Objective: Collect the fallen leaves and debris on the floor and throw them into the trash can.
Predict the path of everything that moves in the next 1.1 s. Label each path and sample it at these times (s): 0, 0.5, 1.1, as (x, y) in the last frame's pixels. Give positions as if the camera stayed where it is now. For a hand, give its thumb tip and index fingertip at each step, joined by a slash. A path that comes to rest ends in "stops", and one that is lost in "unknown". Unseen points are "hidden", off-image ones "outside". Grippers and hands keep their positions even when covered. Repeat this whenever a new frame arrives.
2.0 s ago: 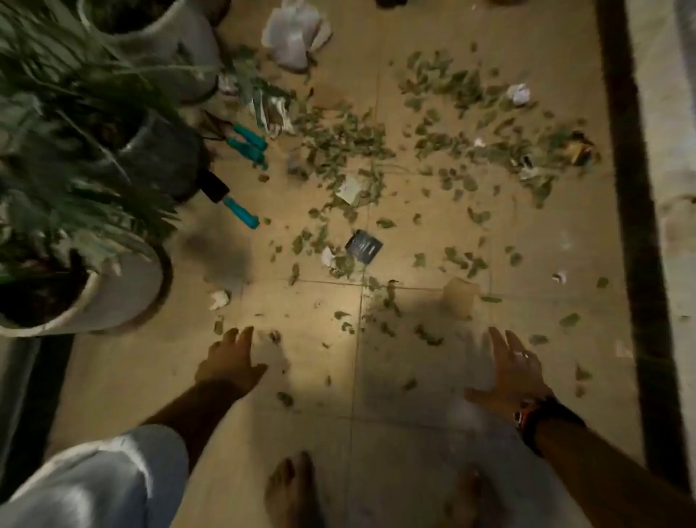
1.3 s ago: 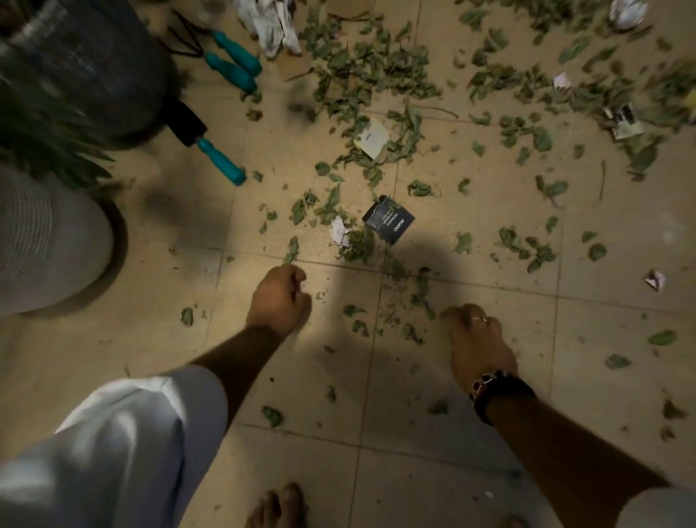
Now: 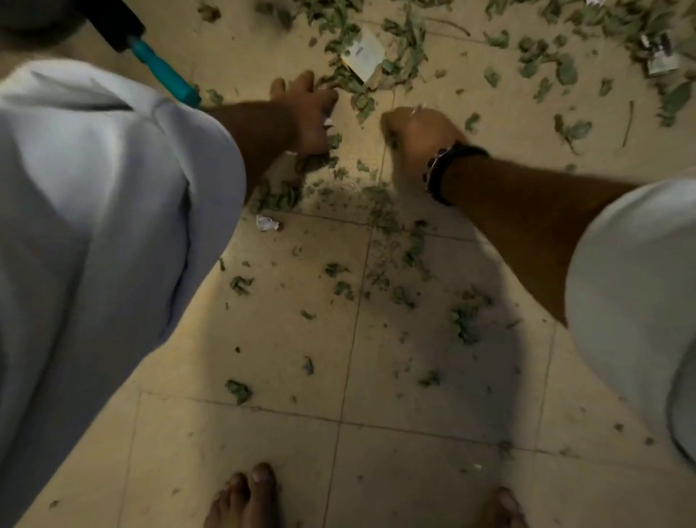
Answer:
bunch of leaves with dark packet and cardboard scrap: (353, 180) (369, 301) (383, 306)
left hand: (324, 153)/(330, 105) (322, 279)/(338, 248) (389, 325)/(398, 283)
right hand: (406, 146)/(396, 139) (445, 292)/(415, 258) (380, 331)/(374, 301)

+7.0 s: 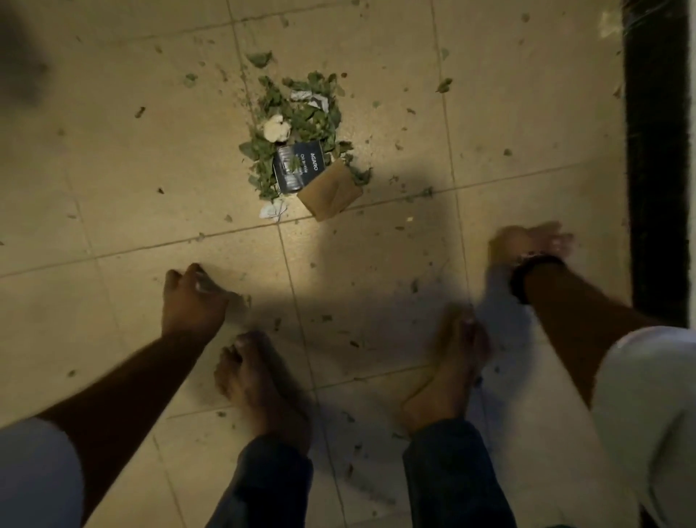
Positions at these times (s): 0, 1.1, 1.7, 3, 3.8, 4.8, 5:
bunch of leaves with dark packet and cardboard scrap: (302, 147) (309, 158) (308, 180) (308, 171) hidden hidden outside
left hand: (233, 297)/(214, 285) (310, 203)/(294, 134) (315, 245)/(284, 148) (293, 231)/(266, 160) unknown
right hand: (508, 222)/(543, 235) (313, 167)/(299, 133) (324, 235)/(301, 142) (284, 215)/(279, 162) unknown

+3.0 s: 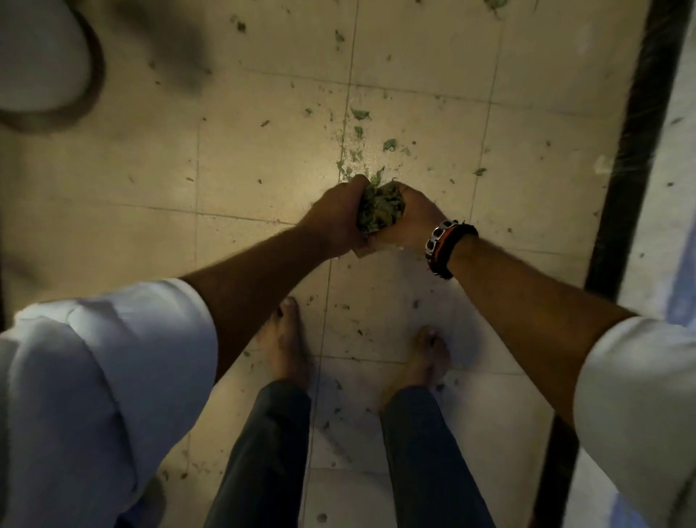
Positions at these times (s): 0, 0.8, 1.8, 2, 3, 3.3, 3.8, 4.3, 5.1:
bunch of leaves with dark packet and cardboard scrap: (378, 209) hidden outside outside outside outside outside hidden hidden

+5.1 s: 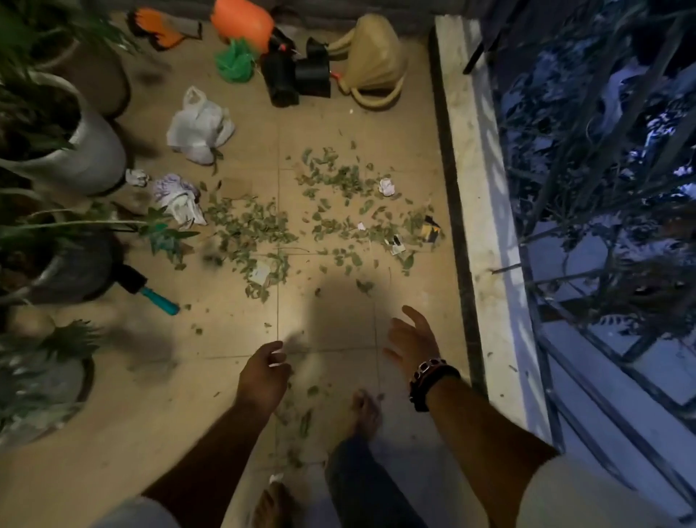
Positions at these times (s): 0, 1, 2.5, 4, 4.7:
bunch of leaves with crumpled white paper ball: (372, 216) (372, 216) (368, 239) (378, 256) (381, 248)
left hand: (284, 374)/(282, 351) (367, 218)/(357, 210) (359, 172)/(350, 150) (377, 214)/(375, 192) (377, 265)/(367, 225)
right hand: (392, 331)/(400, 308) (424, 225)/(434, 223) (380, 176)/(380, 166) (406, 211)/(417, 204) (379, 254)/(402, 227)

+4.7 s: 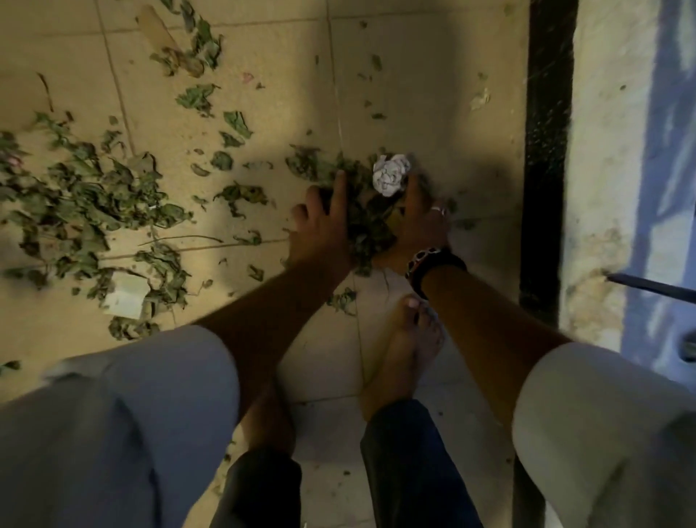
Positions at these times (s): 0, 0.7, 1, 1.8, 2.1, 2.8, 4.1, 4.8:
bunch of leaves with crumpled white paper ball: (372, 212) (373, 201) (372, 208) (453, 201) hidden hidden hidden hidden
left hand: (361, 260)/(337, 175) (366, 253)/(336, 160) (375, 232)/(355, 168) (601, 337)/(511, 8) unknown
right hand: (364, 240)/(415, 171) (380, 249)/(396, 136) (365, 241)/(379, 168) (497, 390)/(567, 75) unknown

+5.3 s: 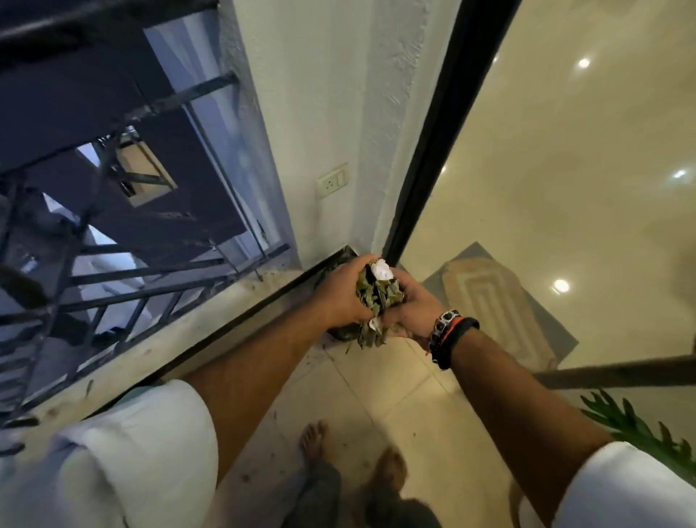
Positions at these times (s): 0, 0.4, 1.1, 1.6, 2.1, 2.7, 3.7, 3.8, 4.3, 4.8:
bunch of leaves with crumpled white paper ball: (378, 292) (357, 273) (346, 293) (346, 293) hidden hidden hidden hidden hidden hidden
left hand: (376, 317)/(375, 257) (354, 277)/(347, 249) (351, 284)/(337, 266) (373, 275)/(358, 250) (464, 369)/(470, 320) outside unknown
right hand: (379, 326)/(375, 275) (351, 283)/(352, 258) (372, 276)/(370, 263) (419, 287)/(418, 265) (514, 429)/(537, 398) outside unknown

